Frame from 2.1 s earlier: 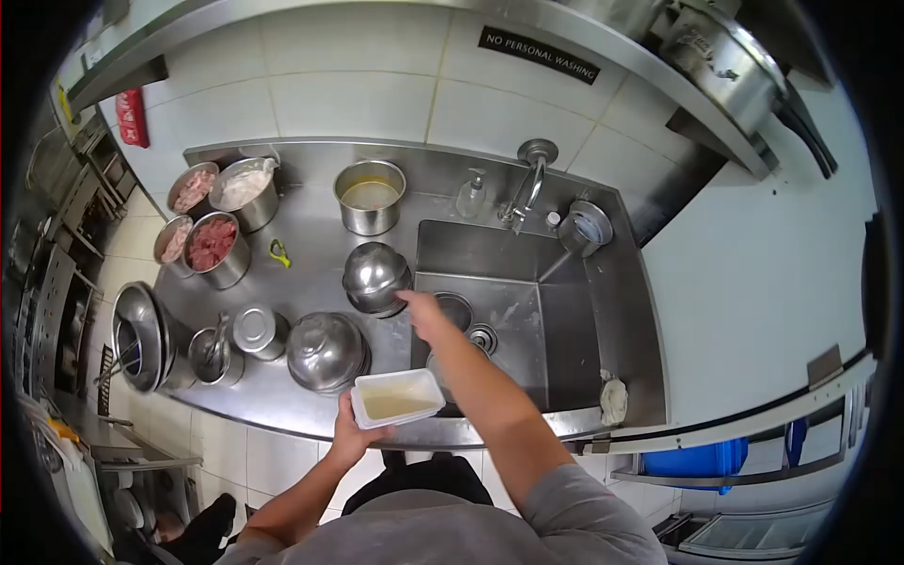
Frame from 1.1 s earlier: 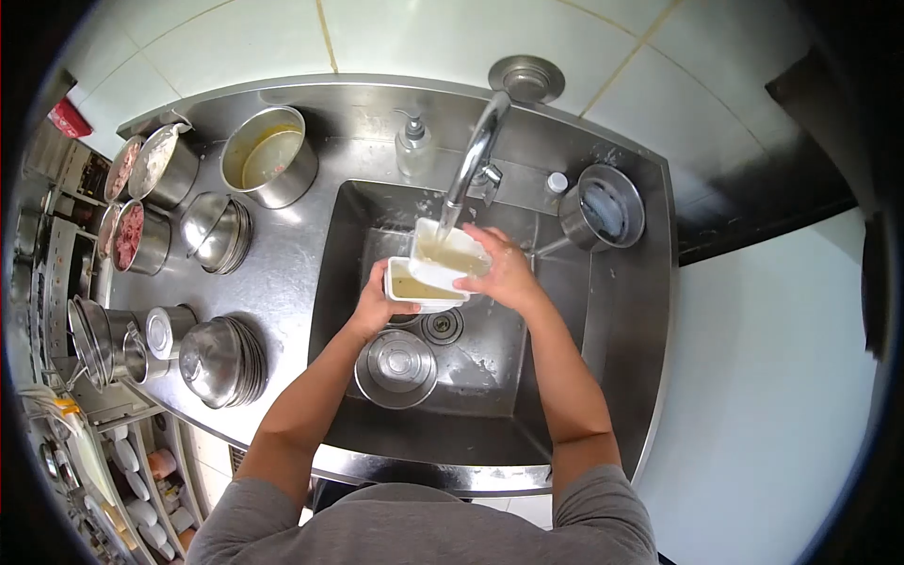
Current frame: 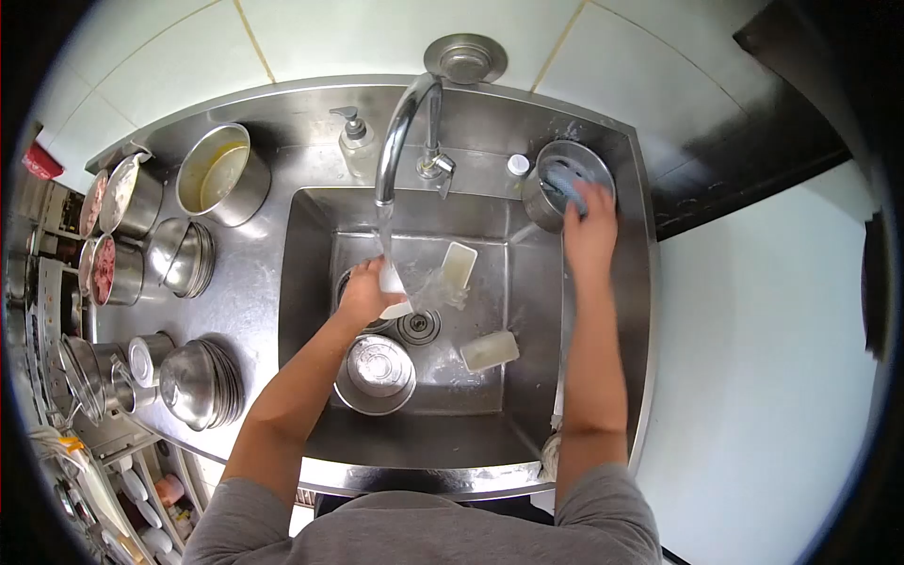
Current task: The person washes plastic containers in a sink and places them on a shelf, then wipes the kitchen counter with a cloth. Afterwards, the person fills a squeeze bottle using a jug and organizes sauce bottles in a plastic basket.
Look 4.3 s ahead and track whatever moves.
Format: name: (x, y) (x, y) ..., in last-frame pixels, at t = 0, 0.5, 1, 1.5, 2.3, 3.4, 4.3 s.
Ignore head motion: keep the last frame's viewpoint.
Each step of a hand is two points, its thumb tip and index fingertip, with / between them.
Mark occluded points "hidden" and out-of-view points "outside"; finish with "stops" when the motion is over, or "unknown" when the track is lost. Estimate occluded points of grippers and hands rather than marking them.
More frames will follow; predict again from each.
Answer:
white rectangular plastic container: (395, 290) (404, 323) (413, 377) (372, 366) (344, 426) (390, 375) (230, 284)
white rectangular plastic container: (489, 352) (489, 352) (489, 352) (489, 352) (489, 352) hidden (462, 354)
blue scouring sponge: (568, 185) (592, 179) hidden hidden hidden hidden hidden
left hand: (401, 302)/(385, 259) (396, 291)/(408, 281) (402, 342)/(420, 355) (369, 338)/(389, 348) (349, 370)/(371, 383) (395, 397)/(399, 394) (330, 329)/(304, 289)
right hand: (563, 210)/(570, 187) (571, 179)/(586, 166) (403, 356)/(399, 348) (365, 385)/(365, 380) (361, 448)/(365, 412) (446, 353)/(417, 335) (456, 366)/(468, 353)

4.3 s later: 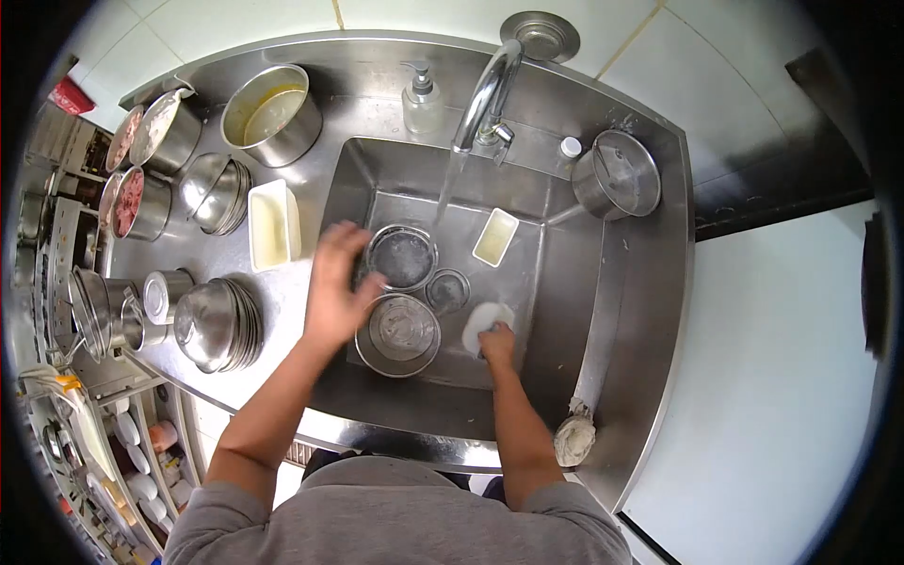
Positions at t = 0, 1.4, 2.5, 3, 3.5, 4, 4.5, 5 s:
white rectangular plastic container: (487, 326) (396, 314) (377, 282) (268, 293) stops
white rectangular plastic container: (494, 236) (494, 236) (494, 236) (453, 254) (401, 325) (400, 340) (410, 306) (458, 309)
blue scouring sponge: hidden hidden hidden hidden (445, 342) (473, 328) (505, 310) (543, 290)
left hand: (374, 275)/(355, 231) (377, 276)/(402, 285) (391, 313)/(385, 302) (296, 314)/(272, 280) (391, 340)/(389, 287) (375, 333)/(406, 327) (390, 290)/(425, 294) (425, 286)/(437, 282)
right hand: (481, 337)/(494, 326) (395, 348)/(389, 322) (438, 277)/(452, 270) (460, 287)/(464, 276) (434, 334)/(429, 334) (377, 348)/(381, 332) (396, 358)/(395, 335) (508, 333)/(506, 297)

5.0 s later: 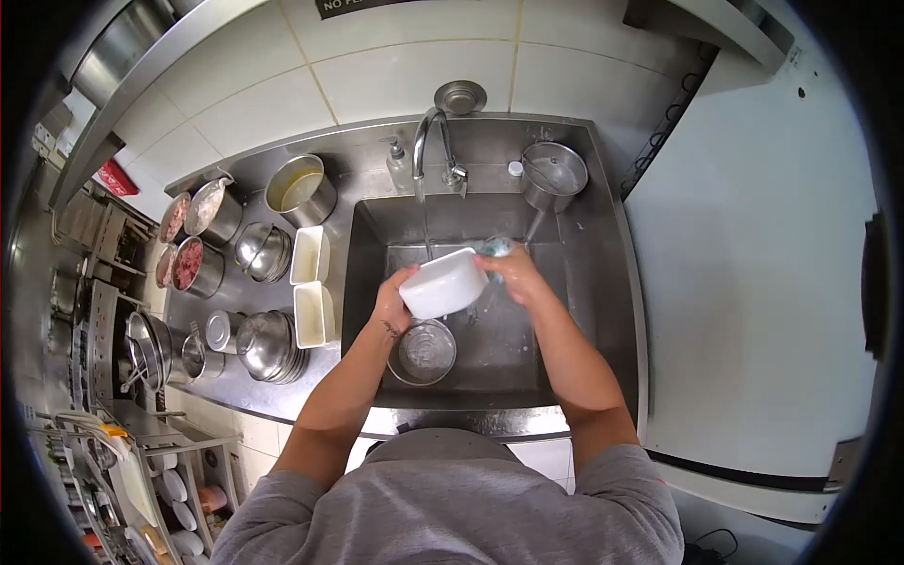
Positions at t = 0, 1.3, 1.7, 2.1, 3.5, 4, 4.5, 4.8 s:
white rectangular plastic container: (444, 284) (419, 256) (404, 213) (410, 220) (413, 234) (397, 214) (409, 226) (412, 231)
blue scouring sponge: (496, 254) (545, 170) stops
left hand: (415, 267)/(425, 268) (416, 235)/(414, 245) (388, 200)/(385, 211) (398, 209)/(399, 211) (408, 213)/(414, 211) (381, 212)/(408, 212) (392, 223)/(421, 223) (371, 228)/(350, 213)
right hand: (469, 277)/(466, 258) (394, 209)/(403, 214) (408, 195)/(421, 206) (404, 204)/(407, 209) (414, 207)/(410, 213) (387, 242)/(391, 237) (391, 227)/(393, 225) (424, 250)/(423, 238)

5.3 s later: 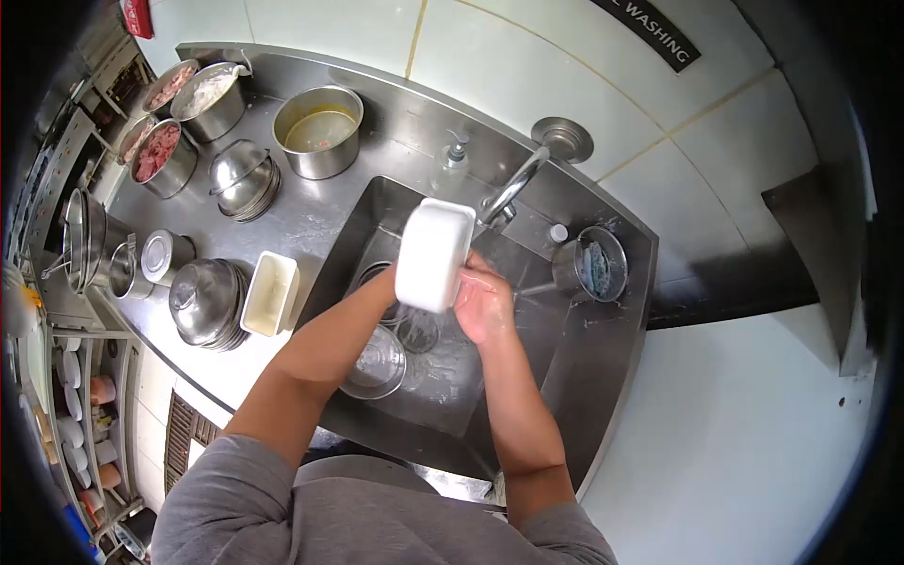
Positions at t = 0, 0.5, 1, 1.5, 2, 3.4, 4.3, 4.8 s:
white rectangular plastic container: (434, 254) (455, 244) (439, 252) (431, 259) (428, 241) (446, 236) (424, 241) (434, 286)
white rectangular plastic container: (270, 294) (270, 294) (270, 294) (270, 294) (270, 294) (270, 294) (270, 294) (372, 274)
white rectangular plastic container: (466, 281) (498, 298) (482, 271) (488, 276) (436, 297) (487, 252) (473, 250) (458, 296)
left hand: (443, 253)/(447, 244) (459, 273)/(468, 251) (444, 303)/(457, 264) (450, 326)/(435, 313) (418, 255)/(419, 258) (429, 289)/(442, 281) (397, 294)/(391, 258) (371, 317)/(368, 304)
right hand: (464, 273)/(452, 252) (494, 296)/(498, 281) (451, 262)/(455, 269) (453, 269)/(457, 273) (456, 224)/(455, 202) (454, 282)/(454, 273) (444, 286)/(447, 281) (447, 329)/(458, 320)

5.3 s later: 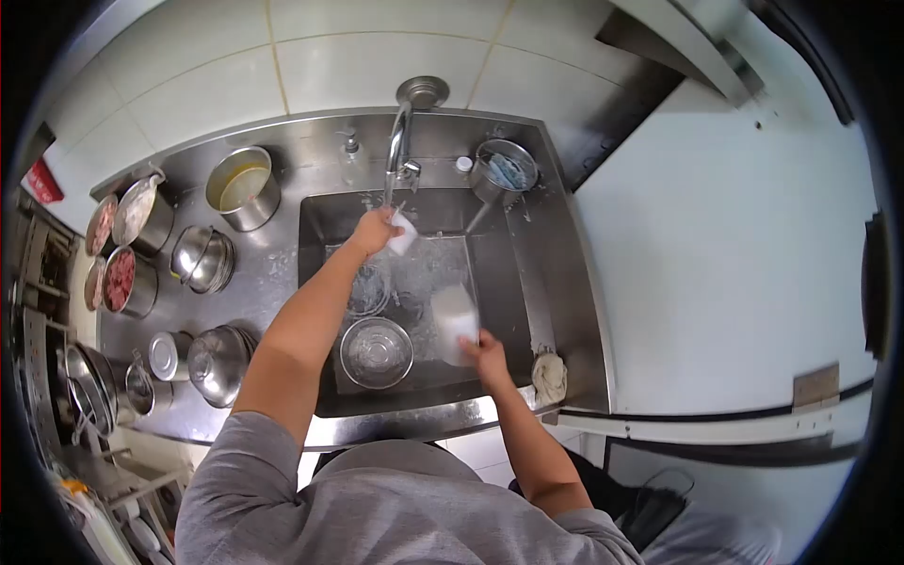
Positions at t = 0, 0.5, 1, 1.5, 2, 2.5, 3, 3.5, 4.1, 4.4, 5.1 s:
white rectangular plastic container: (452, 314) (467, 362) (469, 365) (471, 365) (468, 365) (463, 361) (416, 251) (369, 234) (414, 192) (412, 181) (438, 359)
white rectangular plastic container: (398, 233) (387, 225) (384, 186) (396, 202) (374, 184) (400, 199) (349, 292) (355, 303) (398, 215) (377, 286) (340, 423)
white rectangular plastic container: (459, 336) (499, 367) (501, 368) (501, 367) (500, 368) (494, 363) (444, 265) (361, 198) (435, 161) (428, 151) (412, 347)
left hand: (397, 229)/(397, 221) (391, 198)/(388, 202) (383, 218)/(395, 206) (405, 170)/(405, 178) (376, 198)/(382, 184) (389, 209)/(396, 204) (326, 287)/(331, 280) (337, 297)/(337, 295) (399, 205)/(392, 207) (349, 275)/(356, 281) (298, 430)/(314, 424)
right hand: (460, 340)/(462, 338) (467, 391)/(468, 385) (465, 393)/(468, 385) (465, 393)/(468, 386) (465, 393)/(468, 385) (463, 389)/(469, 383) (412, 282)/(426, 271) (395, 191)/(384, 202) (453, 162)/(437, 158) (451, 155)/(431, 151) (434, 334)/(426, 346)

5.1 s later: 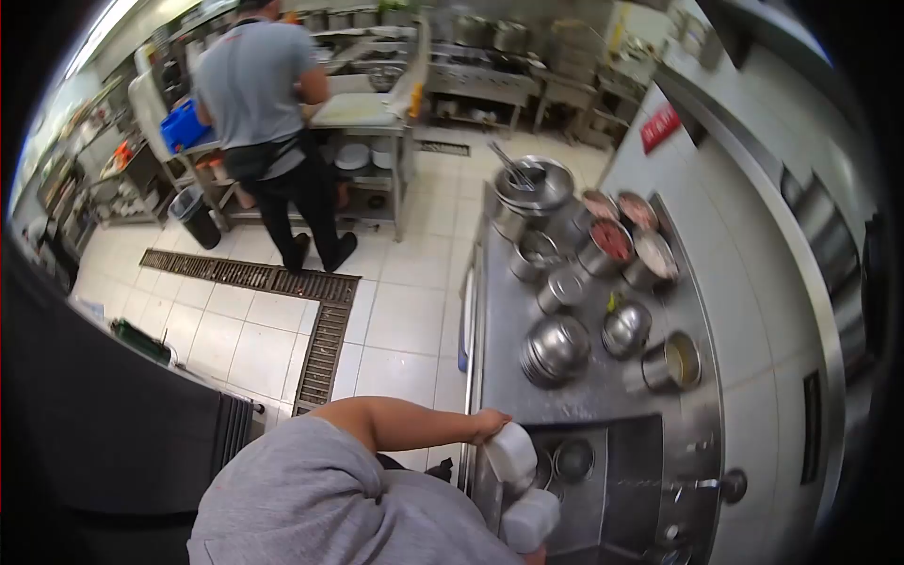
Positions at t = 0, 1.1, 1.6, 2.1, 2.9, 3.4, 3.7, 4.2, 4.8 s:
white rectangular plastic container: (524, 528) (374, 286) (254, 221) (283, 205) (472, 134) (669, 51) (669, 47) (661, 49) (641, 41)
white rectangular plastic container: (511, 452) hidden (182, 340) (233, 280) (525, 85) (666, 59) (674, 65) (660, 58) (660, 58)
white rectangular plastic container: (538, 508) (368, 262) (242, 211) (275, 193) (519, 113) (692, 49) (688, 39) (684, 63) (655, 46)
left hand: (511, 414)/(509, 427) (206, 398)/(207, 408) (175, 333)/(177, 341) unknown
right hand: (550, 526)/(537, 519) (392, 257)/(402, 266) (262, 199)/(272, 209) unknown

